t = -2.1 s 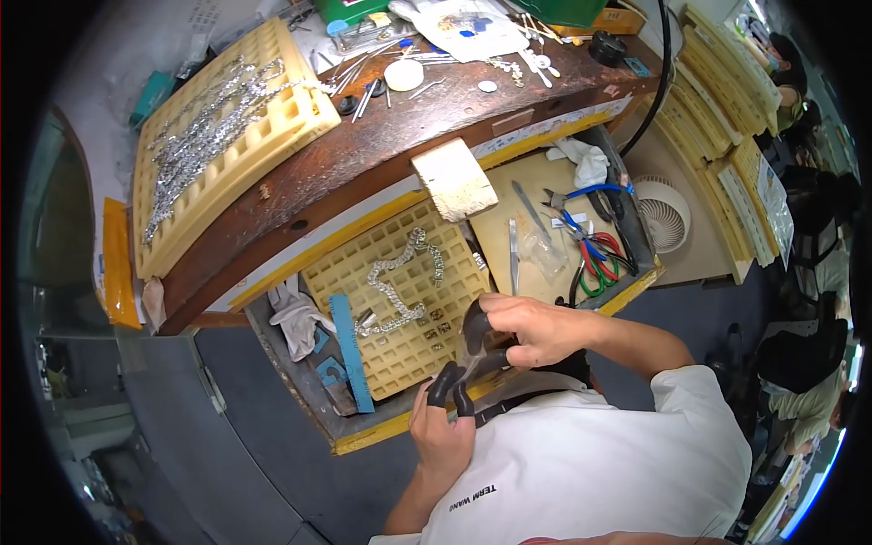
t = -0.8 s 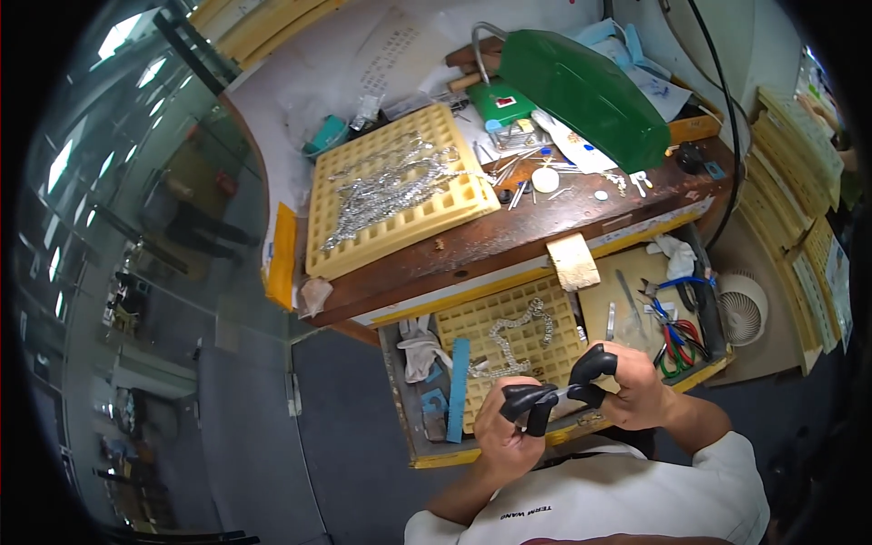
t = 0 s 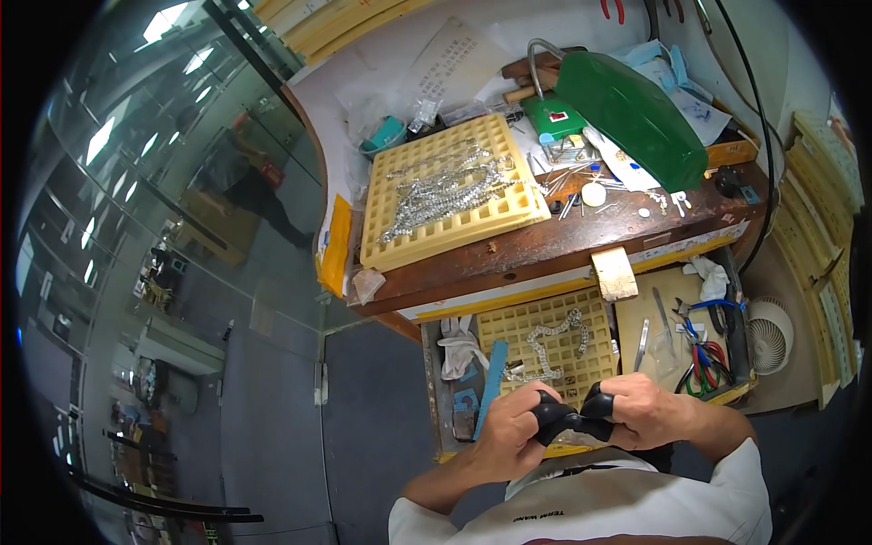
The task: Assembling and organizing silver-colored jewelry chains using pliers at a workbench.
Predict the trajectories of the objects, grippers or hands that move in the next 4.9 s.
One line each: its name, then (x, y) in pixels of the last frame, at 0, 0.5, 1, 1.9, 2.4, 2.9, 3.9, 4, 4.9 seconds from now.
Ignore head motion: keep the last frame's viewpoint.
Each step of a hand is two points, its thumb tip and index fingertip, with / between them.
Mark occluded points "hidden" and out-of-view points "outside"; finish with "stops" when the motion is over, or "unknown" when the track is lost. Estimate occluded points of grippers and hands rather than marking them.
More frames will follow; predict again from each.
clear zip bag of rose-gold rings: (575, 435) (545, 384) (320, 196) (347, 215) stops
small silver jewelry piece: hidden hidden hidden hidden hidden (566, 369) (584, 377) stops
left hand: (546, 426)/(562, 414) (495, 366)/(491, 363) (294, 201)/(286, 202) (442, 302)/(441, 286) (469, 274)/(466, 268) (552, 371)/(552, 357) (582, 392)/(579, 371) stops
right hand: (605, 431)/(609, 418) (613, 394)/(630, 390) (642, 390)/(652, 393) (678, 363)/(687, 353) (677, 370)/(687, 358) (591, 380)/(589, 365) (598, 381)/(592, 382) (599, 379)/(591, 385) (605, 373)/(596, 385)

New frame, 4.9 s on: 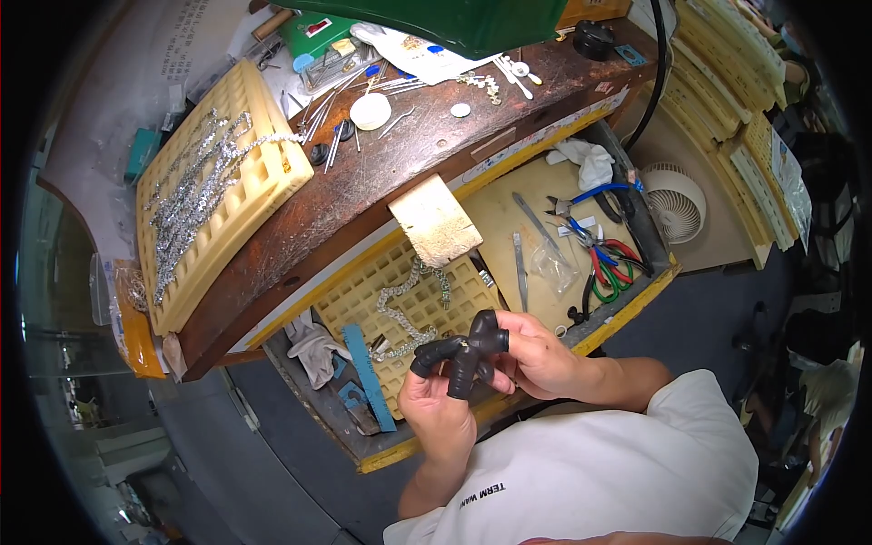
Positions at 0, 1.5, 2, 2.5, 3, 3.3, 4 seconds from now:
small clear plastic bag: (553, 270) (553, 270) (553, 270) (564, 267) (546, 298) (430, 350) (414, 389)
left hand: (467, 360)/(452, 343) (467, 373)/(470, 357) (493, 357)/(494, 337) (528, 293)/(530, 276) (522, 329)/(529, 311) (417, 385)/(415, 370) (418, 415)/(413, 399)
right hand: (482, 334)/(477, 352) (491, 351)/(481, 348) (530, 325)/(522, 317) (607, 278)/(606, 266) (582, 303)/(571, 278) (557, 324)/(546, 314) (476, 340)/(468, 334)

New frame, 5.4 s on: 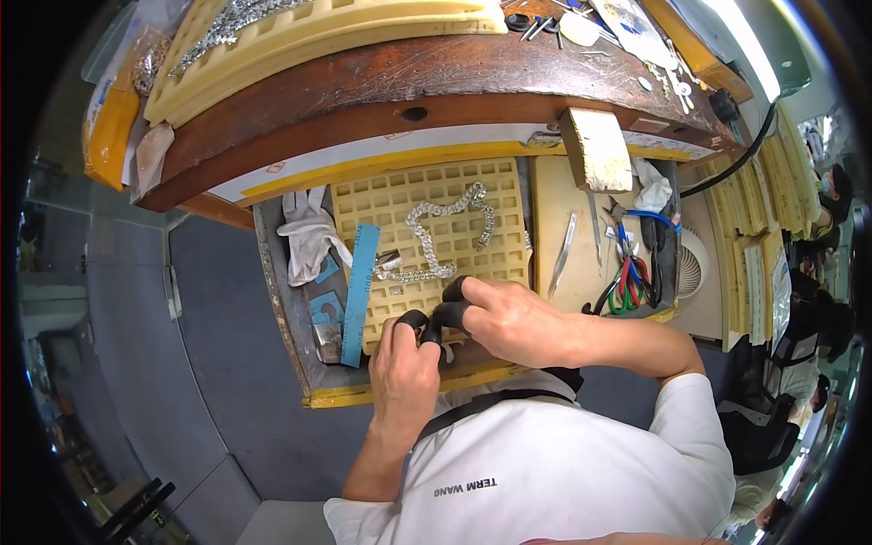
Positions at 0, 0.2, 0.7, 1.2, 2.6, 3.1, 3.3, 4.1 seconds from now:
small clear plastic bag: (439, 337) (440, 336) (412, 323) (420, 331) (430, 339) (416, 326) (415, 325) (425, 330)
left hand: (426, 354)/(423, 359) (423, 354)/(421, 357) (394, 353)/(394, 349) (401, 364)/(402, 352) (414, 359)/(409, 361) (400, 350)/(397, 349) (400, 349)/(397, 347) (412, 356)/(406, 360)
right hand: (481, 333)/(478, 323) (485, 320)/(469, 308) (474, 304)/(471, 296) (459, 328)/(458, 314) (467, 332)/(465, 315) (475, 314)/(475, 307) (471, 313)/(469, 306) (473, 320)/(472, 307)

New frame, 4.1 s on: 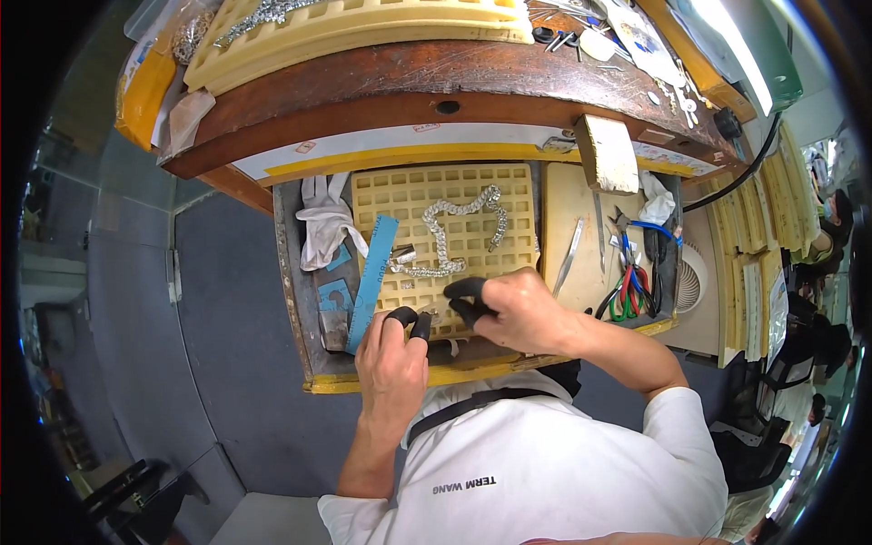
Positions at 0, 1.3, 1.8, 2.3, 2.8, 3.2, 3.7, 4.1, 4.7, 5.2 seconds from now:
small clear plastic bag: (435, 320) (433, 318) (446, 324) (436, 317) (438, 315) (444, 321) (437, 313) (431, 314) (416, 314) (404, 310)
left hand: (418, 348)/(412, 351) (413, 343)/(411, 343) (430, 347)/(425, 350) (418, 347)/(412, 350) (421, 342)/(414, 348) (426, 348)/(420, 350) (419, 343)/(412, 347) (413, 345)/(408, 348) (396, 347)/(395, 339) (382, 347)/(381, 341)
right hand: (479, 316)/(479, 303) (487, 321)/(490, 301) (480, 322)/(481, 308) (501, 308)/(503, 301) (491, 312)/(493, 303) (487, 324)/(469, 304) (499, 309)/(497, 303) (495, 308)/(493, 298) (474, 333)/(468, 319) (445, 340)/(439, 332)

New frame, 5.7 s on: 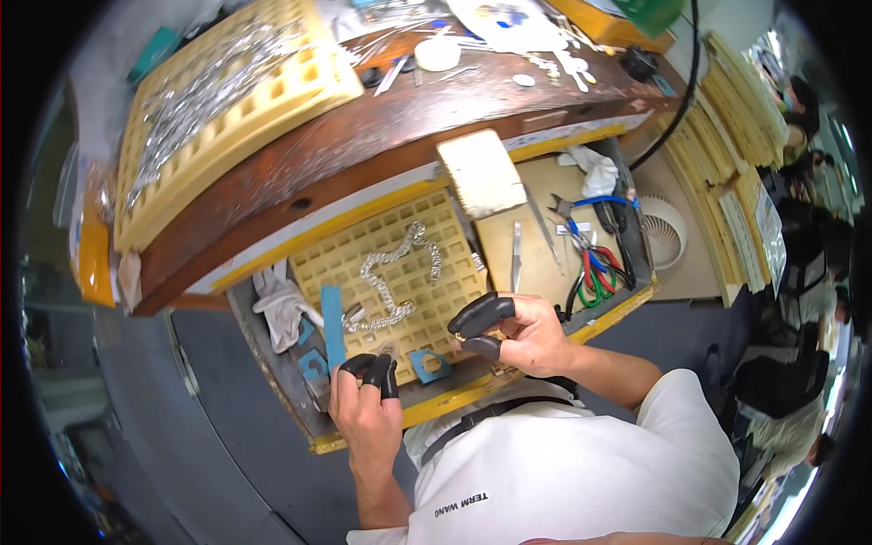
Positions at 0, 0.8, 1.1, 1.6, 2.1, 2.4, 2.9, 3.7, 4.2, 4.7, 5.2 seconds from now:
small clear plastic bag: (388, 353) (430, 345) (432, 345) (432, 344) (433, 344) (431, 344) (431, 345) (431, 341) (434, 352) (438, 362) (451, 376)
small metal clasp: (458, 337) (482, 334) (480, 336) (490, 331) (492, 332) hidden hidden hidden hidden hidden hidden
left hand: (383, 379)/(382, 366) (415, 370)/(417, 354) (416, 370)/(418, 354) (413, 376)/(418, 355) (418, 369)/(420, 354) (414, 376)/(421, 354) (415, 384)/(418, 364) (411, 383)/(411, 369) (413, 385)/(409, 370) (411, 390)/(412, 369) (444, 396)/(438, 392)
right hand: (474, 347)/(464, 335) (491, 346)/(491, 320) (490, 348)/(487, 319) (502, 344)/(490, 320) (505, 342)/(493, 321) (504, 344)/(492, 330) (388, 88)/(381, 78) (355, 78)/(365, 64) (331, 89)/(347, 71) (337, 89)/(355, 80) (482, 381)/(474, 367)

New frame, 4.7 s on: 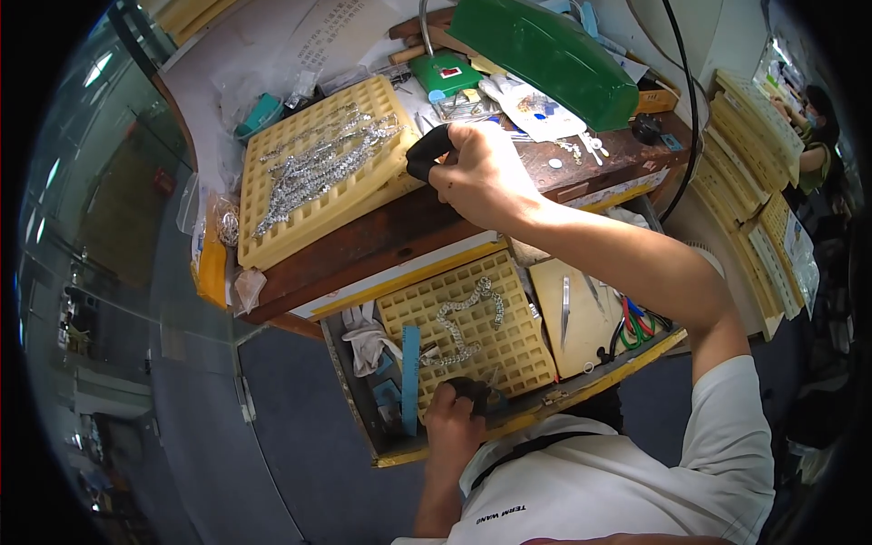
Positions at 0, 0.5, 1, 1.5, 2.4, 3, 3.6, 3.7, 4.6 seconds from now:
small clear plastic bag: (495, 396) (504, 403) (517, 444) (533, 451) (602, 345) stops
left hand: (469, 418)/(471, 399) (497, 415)/(492, 407) (520, 443)/(508, 427) (524, 438)/(518, 424) (432, 398)/(428, 394) (431, 388)/(426, 381) (512, 264)/(512, 246) (527, 189)/(525, 173) (517, 121)/(531, 98)
right hand: (423, 173)/(434, 165) (529, 401)/(523, 388) (547, 430)/(546, 418) (543, 434)/(541, 424) (534, 389)/(530, 379) (496, 396)/(494, 390) (487, 402)/(482, 392) (493, 398)/(488, 387) (586, 140)/(595, 136)

